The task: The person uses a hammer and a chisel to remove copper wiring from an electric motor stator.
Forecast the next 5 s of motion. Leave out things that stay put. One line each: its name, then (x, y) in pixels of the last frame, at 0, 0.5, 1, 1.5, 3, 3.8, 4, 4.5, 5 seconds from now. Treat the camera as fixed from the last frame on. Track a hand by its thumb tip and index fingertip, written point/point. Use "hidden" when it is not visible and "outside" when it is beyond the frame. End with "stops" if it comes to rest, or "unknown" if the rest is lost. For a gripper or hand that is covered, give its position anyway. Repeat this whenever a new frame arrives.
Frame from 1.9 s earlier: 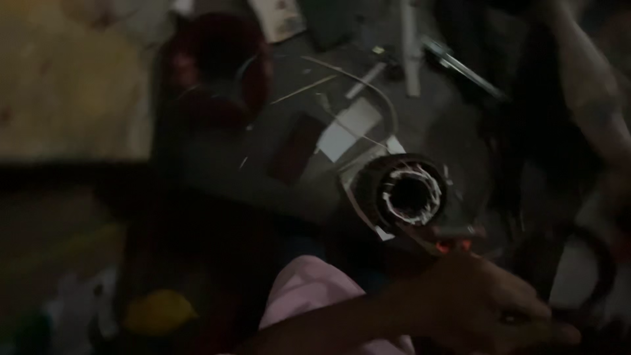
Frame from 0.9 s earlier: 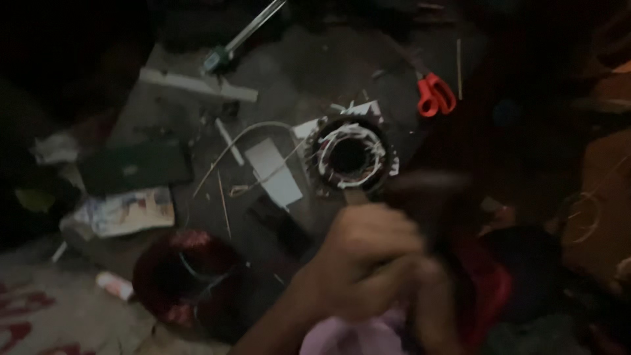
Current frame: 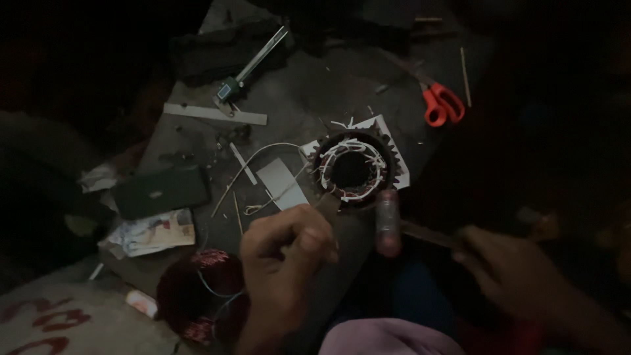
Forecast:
hammer with red head: (434, 238) (410, 228) (423, 247) hidden (405, 268) (378, 223) (377, 287) (371, 235) (347, 268)
flat brown chisel: (308, 229) (277, 241) (265, 240) (277, 233) (240, 241) (238, 234) (237, 227) (239, 224) (235, 221)
left hand: (313, 226)/(324, 254) (296, 265)/(303, 284) (288, 265)/(290, 296) (305, 255)/(292, 286) (269, 260)/(259, 271) (262, 246)/(260, 258) (255, 246)/(253, 255) (260, 241)/(253, 249) (257, 230)/(253, 242)
right hand: (453, 261)/(460, 248) (430, 251)/(411, 230) (453, 262)/(435, 246) (467, 250)/(438, 232) (416, 251)/(396, 235) (400, 254)/(385, 233) (407, 273)/(383, 254) (387, 262)/(384, 247) (365, 261)/(352, 244)

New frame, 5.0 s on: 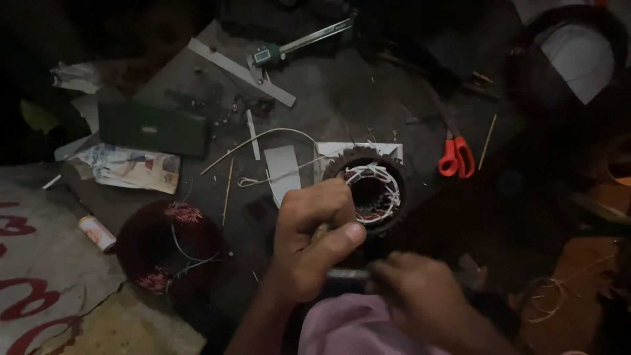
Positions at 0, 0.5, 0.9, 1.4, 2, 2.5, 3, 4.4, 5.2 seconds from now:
hammer with red head: (357, 275) (375, 269) (458, 260) (478, 226) (479, 177) (404, 195) (442, 111) (401, 81) (366, 100)
flat brown chisel: (327, 212) (320, 201) (311, 208) (336, 192) (368, 170) (353, 154) (316, 162) (288, 212) (296, 241)
left hand: (356, 234)/(334, 238) (340, 217)/(328, 236) (295, 227)/(297, 252) (326, 228)/(301, 267) (425, 160)/(425, 182) (408, 133)/(417, 145) (358, 133)/(359, 168) (313, 192)/(312, 224) (315, 230)/(309, 265)
right hand: (377, 276)/(370, 256) (396, 288)/(398, 274) (472, 284)/(463, 271) (493, 251)/(482, 249) (480, 208)/(461, 210) (419, 203)/(408, 218) (434, 150)/(425, 174) (408, 135)/(415, 154) (389, 134)/(398, 147)

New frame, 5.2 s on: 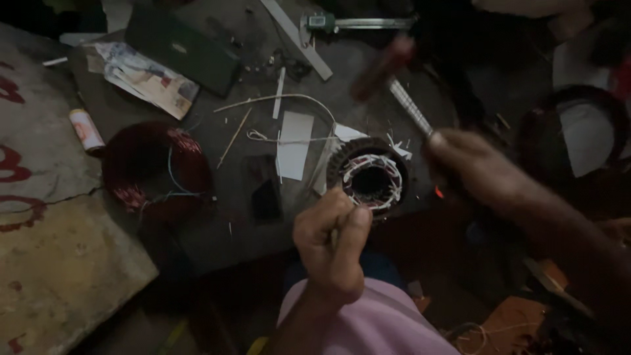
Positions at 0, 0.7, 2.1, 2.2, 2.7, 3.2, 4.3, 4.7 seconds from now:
hammer with red head: (416, 116) (421, 151) (498, 257) (486, 265) (438, 286) (368, 259) (525, 333) (537, 324)
flat brown chisel: (335, 219) (337, 240) (493, 207) (503, 204) (482, 211) (468, 226) (442, 207) (446, 182)
left hand: (359, 215)/(340, 246) (362, 245)/(350, 262) (569, 248)/(484, 229) (583, 243)/(498, 222) (543, 265)/(499, 249) (515, 280)/(466, 254) (478, 215)/(480, 209) (476, 206)/(450, 203)
right hand: (429, 155)/(428, 171) (439, 174)/(434, 189) (496, 277)/(471, 286) (486, 284)/(460, 293) (429, 307)/(404, 310) (357, 265)/(338, 263) (495, 347)/(504, 331) (481, 325)/(464, 313)

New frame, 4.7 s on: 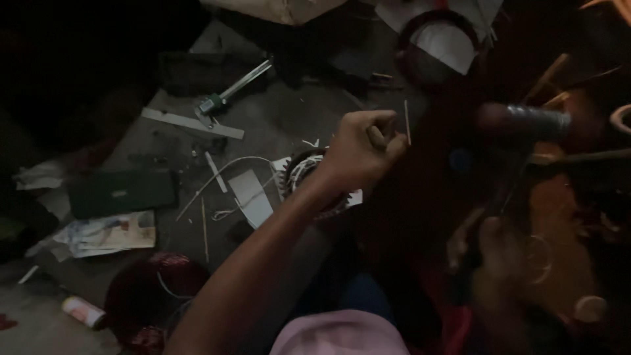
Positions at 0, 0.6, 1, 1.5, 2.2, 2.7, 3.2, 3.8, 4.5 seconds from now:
hammer with red head: (513, 182) (346, 218) (366, 217) (367, 180) (398, 171) (393, 122) (408, 124) (410, 108) (389, 164)
flat brown chisel: (373, 138) (372, 125) (359, 116) (325, 109) (349, 127) (370, 169) (360, 208) (360, 209) (370, 221)
left hand: (405, 138)/(387, 149) (412, 123)/(384, 136) (413, 96)/(373, 110) (381, 97)/(359, 113) (392, 115)/(370, 131) (408, 159)/(391, 167) (423, 193)/(423, 188) (422, 186)/(420, 184) (431, 210)/(420, 213)
right hand: (482, 215)/(466, 217) (345, 239)/(327, 241) (352, 222)/(340, 231) (367, 199)/(357, 213) (399, 189)/(390, 203) (413, 129)/(415, 129) (420, 133)/(422, 126) (412, 137)/(410, 133) (418, 167)/(410, 166)

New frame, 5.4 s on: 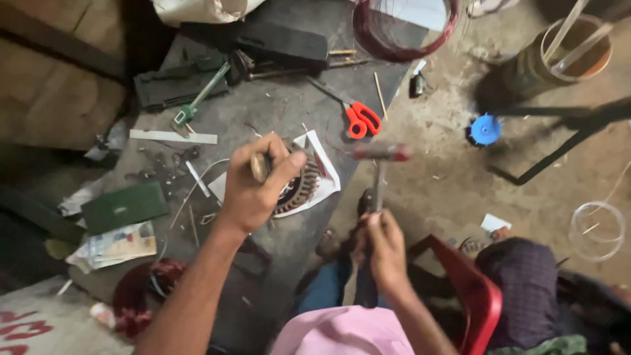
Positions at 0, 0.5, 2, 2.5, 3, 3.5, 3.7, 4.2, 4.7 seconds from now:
hammer with red head: (378, 194) (440, 199) (415, 212) (379, 212) (331, 164) (295, 102) (308, 113) (313, 124) (313, 123)
flat brown chisel: (262, 168) (268, 178) (105, 182) (135, 194) (120, 175) (123, 174) (115, 168) (151, 151) (149, 165)
left hand: (300, 156)/(278, 174) (299, 160)/(287, 180) (89, 154)/(100, 178) (132, 164)/(140, 188) (128, 160)/(131, 185) (124, 171)/(159, 177) (117, 170)/(156, 164) (149, 146)/(159, 103) (133, 145)/(174, 152)
right hand: (372, 214)/(364, 219) (403, 208)/(396, 217) (406, 226)/(401, 235) (380, 232)/(375, 238) (339, 187)/(343, 196) (313, 124)/(316, 132) (311, 116)/(315, 123) (322, 128)/(321, 122) (333, 130)/(335, 136)

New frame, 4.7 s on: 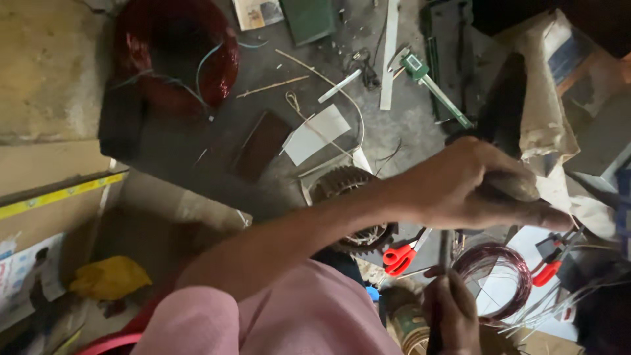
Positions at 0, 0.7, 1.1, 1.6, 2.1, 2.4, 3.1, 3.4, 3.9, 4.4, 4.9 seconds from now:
hammer with red head: (446, 251) (467, 254) (440, 186) (441, 187) (441, 189) (464, 170) (509, 158) (455, 192) (505, 106) (540, 45) (466, 163)
flat brown chisel: (493, 187) (447, 222) (442, 225) (454, 223) (449, 223) (434, 225) (427, 245) (427, 240) (422, 224) (421, 209) (409, 221)
left hand: (556, 233)/(504, 224) (505, 251)/(499, 233) (521, 279)/(506, 251) (523, 256)/(511, 233) (512, 255)/(507, 220) (513, 254)/(500, 232) (501, 269)/(508, 248) (500, 265)/(509, 246) (502, 253)/(503, 238) (517, 235)/(502, 223) (494, 225)/(484, 209)
right hand: (440, 277)/(430, 272) (471, 255)/(457, 254) (437, 251)/(425, 254) (423, 254)/(413, 259) (450, 233)/(437, 241) (453, 201)/(440, 210) (463, 175)/(450, 188) (468, 162)/(455, 176) (527, 130)/(497, 150) (531, 117)/(524, 140) (519, 116)/(503, 144)

